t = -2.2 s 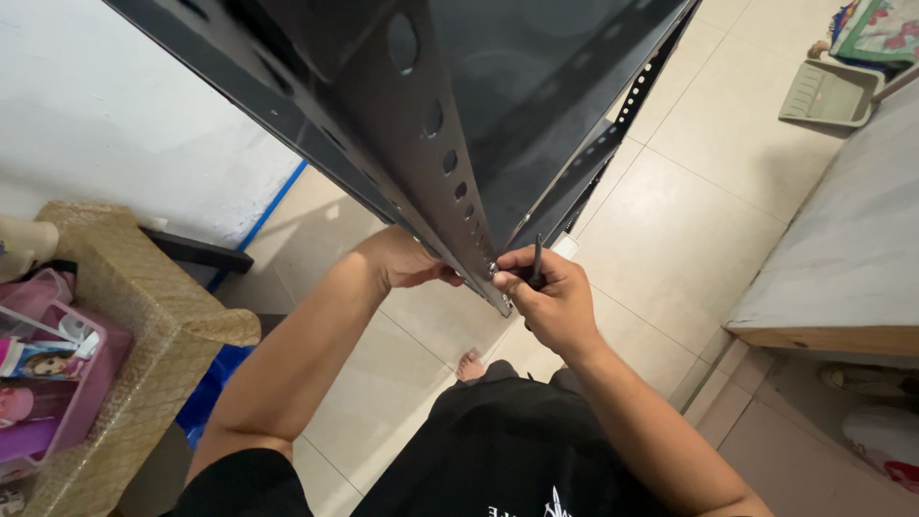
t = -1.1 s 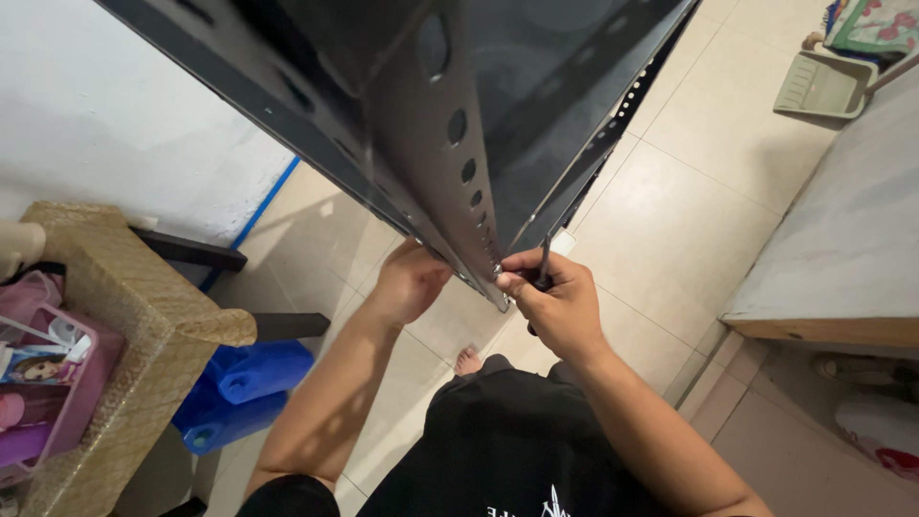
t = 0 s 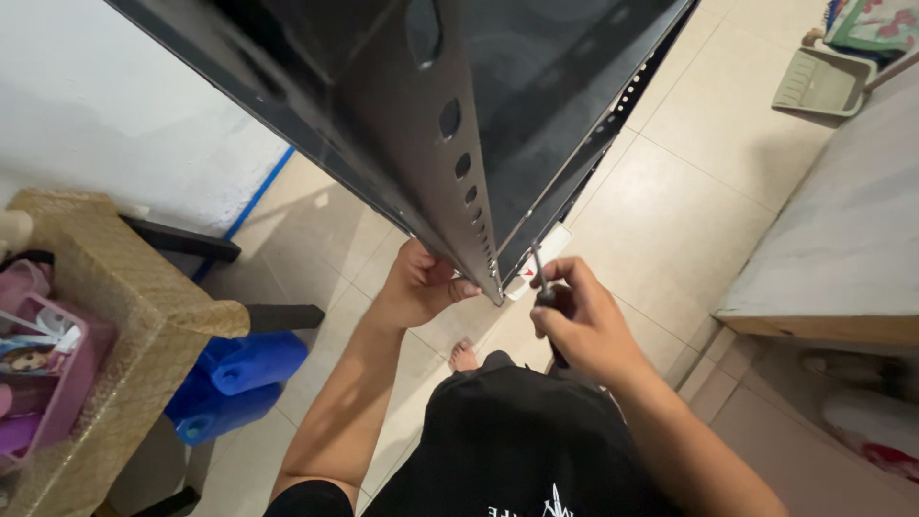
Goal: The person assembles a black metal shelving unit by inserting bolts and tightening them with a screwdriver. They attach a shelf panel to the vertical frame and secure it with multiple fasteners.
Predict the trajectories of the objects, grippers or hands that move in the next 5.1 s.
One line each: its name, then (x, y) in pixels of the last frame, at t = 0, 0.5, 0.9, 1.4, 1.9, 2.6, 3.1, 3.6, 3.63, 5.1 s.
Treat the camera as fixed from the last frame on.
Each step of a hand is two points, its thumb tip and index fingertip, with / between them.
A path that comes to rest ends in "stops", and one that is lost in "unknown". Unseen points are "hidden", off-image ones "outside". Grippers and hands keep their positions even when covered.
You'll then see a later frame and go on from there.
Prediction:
black-handled screwdriver: (547, 299) (542, 318) (564, 315) (564, 329) (563, 321) (575, 330) (564, 315) (567, 326) (569, 321) (593, 315)
small silver bolt: (492, 266) (497, 278) (498, 276) (501, 286) (506, 279) (506, 279) (512, 276) (509, 277) (509, 276) (556, 296)
left hand: (479, 292)/(480, 260) (479, 295)/(479, 267) (477, 296)/(483, 280) (482, 311)/(484, 290) (484, 306)/(480, 279) (493, 304)/(490, 280) (500, 299)/(499, 281) (458, 271)/(478, 264) (461, 274)/(478, 265) (518, 299)/(521, 272)
right hand: (527, 305)/(537, 276) (537, 339)/(529, 301) (567, 335)/(537, 303) (561, 340)/(559, 314) (555, 328)/(542, 311) (567, 299)/(550, 316) (570, 344)/(563, 311) (569, 337)/(567, 306) (571, 337)/(568, 309) (596, 324)/(591, 306)

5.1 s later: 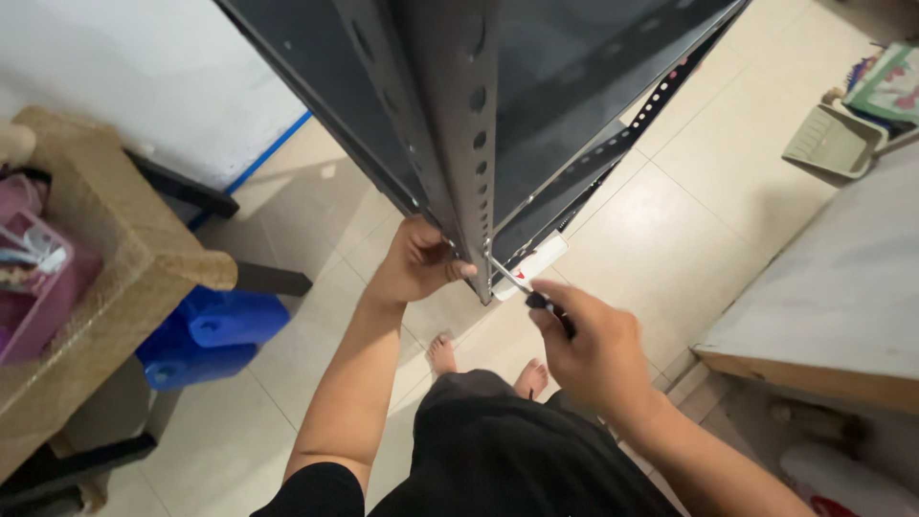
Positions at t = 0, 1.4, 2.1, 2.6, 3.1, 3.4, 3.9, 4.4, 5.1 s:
black-handled screwdriver: (537, 299) (532, 301) (590, 322) (666, 331) (636, 340) (555, 347) (476, 372) (513, 358) (685, 288)
small silver bolt: (488, 256) (465, 269) (447, 282) stops
left hand: (470, 272)/(476, 246) (482, 262)/(480, 247) (459, 257)/(432, 221) (332, 244)/(353, 218) (363, 203)/(374, 184) (400, 202)/(404, 204) (433, 218)/(419, 198) (422, 277)/(397, 264) (558, 244)/(558, 241)
right hand: (539, 307)/(538, 290) (529, 308)/(541, 304) (589, 315)/(587, 315) (663, 326)/(662, 328) (630, 332)/(633, 336) (550, 338)/(547, 336) (472, 384)/(476, 364) (509, 365)/(513, 340) (687, 296)/(672, 266)

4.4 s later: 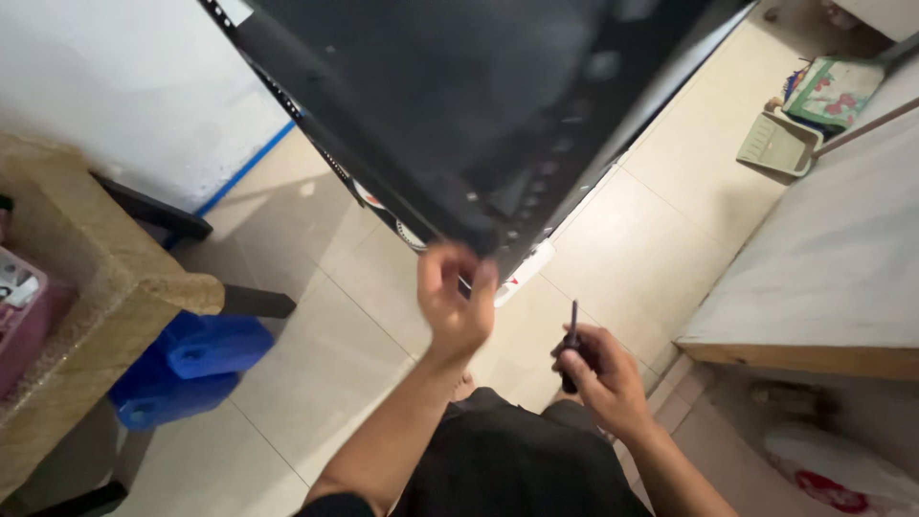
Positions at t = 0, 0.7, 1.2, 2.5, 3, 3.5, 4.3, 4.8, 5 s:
black-handled screwdriver: (570, 346) (740, 262) (789, 246) (752, 167) (817, 62) (793, 36) (800, 29) stops
small silver bolt: hidden hidden hidden (693, 191) (723, 101) (694, 68) stops
left hand: (495, 264)/(468, 252) (601, 233)/(600, 230) (492, 164)/(479, 153) (548, 156)/(530, 147) (517, 172)/(505, 162) (579, 130)/(575, 127) (687, 52)/(681, 56) (658, 30)/(685, 37) (649, 26)/(685, 34)
right hand: (568, 354)/(567, 329) (745, 269)/(725, 243) (790, 248)/(767, 232) (723, 173)/(721, 176) (774, 77)/(772, 77) (749, 41)/(747, 39) (748, 33)/(761, 33) stops

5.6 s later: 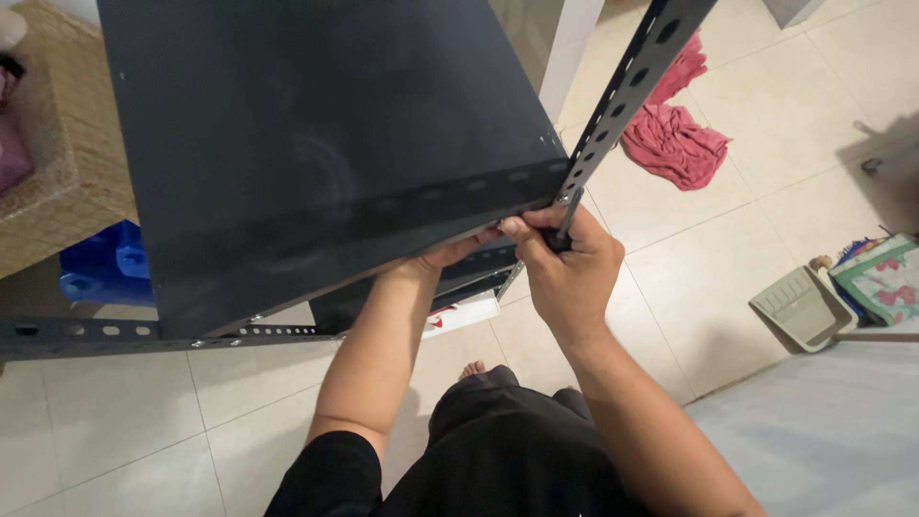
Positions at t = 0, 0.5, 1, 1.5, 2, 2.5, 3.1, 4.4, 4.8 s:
black-handled screwdriver: (561, 234) (555, 238) (557, 239) (553, 236) (546, 252) (537, 279) (538, 274) (523, 252) (518, 254)
small silver bolt: (501, 223) (498, 222) (502, 224) (496, 222) (507, 209) (503, 210) (507, 213) (492, 178) (496, 190)
left hand: (439, 165)/(480, 181) (487, 196)/(497, 199) (480, 198)/(491, 188) (477, 203)/(488, 190) (490, 192)/(503, 195) (493, 189)/(501, 194) (483, 182)/(502, 192) (470, 151)/(492, 174) (481, 163)/(509, 183)
right hand: (512, 217)/(526, 220) (507, 217)/(523, 220) (509, 220)/(527, 224) (505, 216)/(522, 219) (522, 251)/(540, 236) (521, 288)/(530, 256) (530, 285)/(536, 254) (520, 265)/(528, 247) (522, 269)/(522, 260)

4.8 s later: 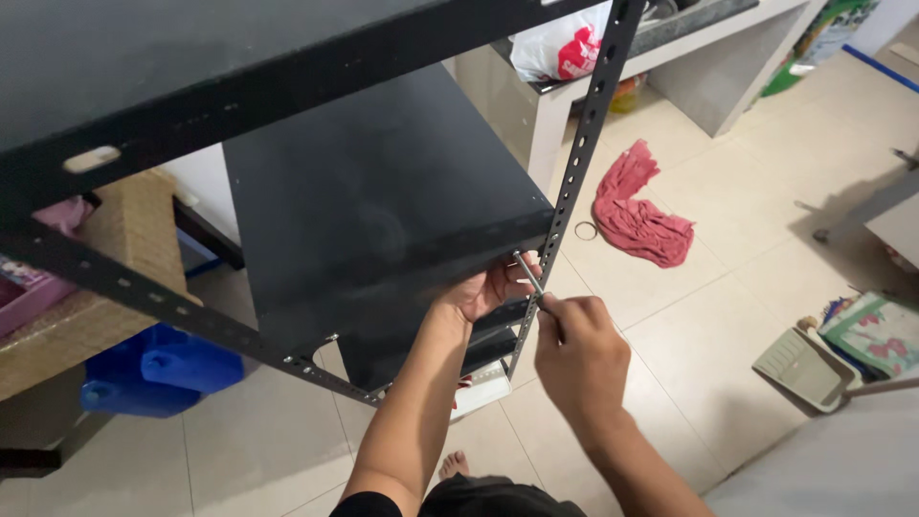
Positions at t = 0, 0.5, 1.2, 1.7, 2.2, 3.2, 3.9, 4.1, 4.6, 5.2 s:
black-handled screwdriver: (543, 297) (537, 311) (560, 320) (555, 318) (548, 312) (549, 308) (559, 305) (558, 312) (555, 399) (576, 422)
small silver bolt: (515, 254) (520, 259) (522, 266) (519, 262) (522, 260) (526, 258) (535, 253) (535, 260) (514, 254) (514, 254)
left hand: (500, 236)/(525, 251) (504, 241)/(527, 252) (501, 247)/(532, 262) (502, 248)/(527, 259) (509, 248)/(515, 251) (469, 286)/(477, 268) (470, 272)/(474, 287) (472, 278)/(477, 272) (467, 312)/(468, 304) (445, 293)/(443, 286)
right hand: (548, 310)/(547, 302) (547, 307)/(556, 304) (562, 315)/(565, 305) (553, 315)/(548, 305) (547, 318)/(553, 306) (553, 309)/(551, 299) (553, 318)/(563, 298) (561, 308)/(561, 305) (555, 390)/(547, 383) (549, 418)/(559, 427)

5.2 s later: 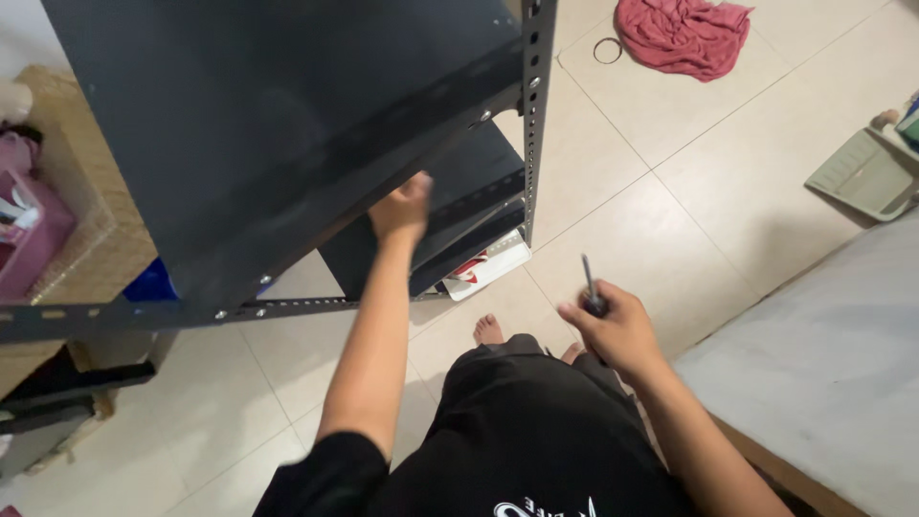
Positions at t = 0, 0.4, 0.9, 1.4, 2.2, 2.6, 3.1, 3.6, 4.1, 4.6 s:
black-handled screwdriver: (593, 299) (568, 275) (580, 291) (546, 276) (469, 237) (580, 256) (624, 214) (588, 126) stops
small silver bolt: hidden (535, 269) (546, 291) (510, 270) (446, 240) (547, 246) (586, 214) (542, 121) (542, 122) hidden
left hand: (426, 181)/(422, 172) (538, 273)/(538, 264) (396, 146)/(387, 141) (350, 139)/(339, 130) (442, 238)/(449, 233) (546, 248)/(551, 246) (550, 210)/(548, 205) (503, 118)/(507, 120) (516, 127)/(516, 124) (518, 122)/(513, 116)
right hand: (563, 300)/(575, 306) (539, 271)/(536, 283) (544, 294)/(555, 288) (511, 277)/(516, 272) (450, 242)/(459, 233) (551, 253)/(552, 250) (596, 217)/(588, 212) (547, 130)/(549, 124) (537, 128)/(552, 114) (529, 125)/(554, 122)

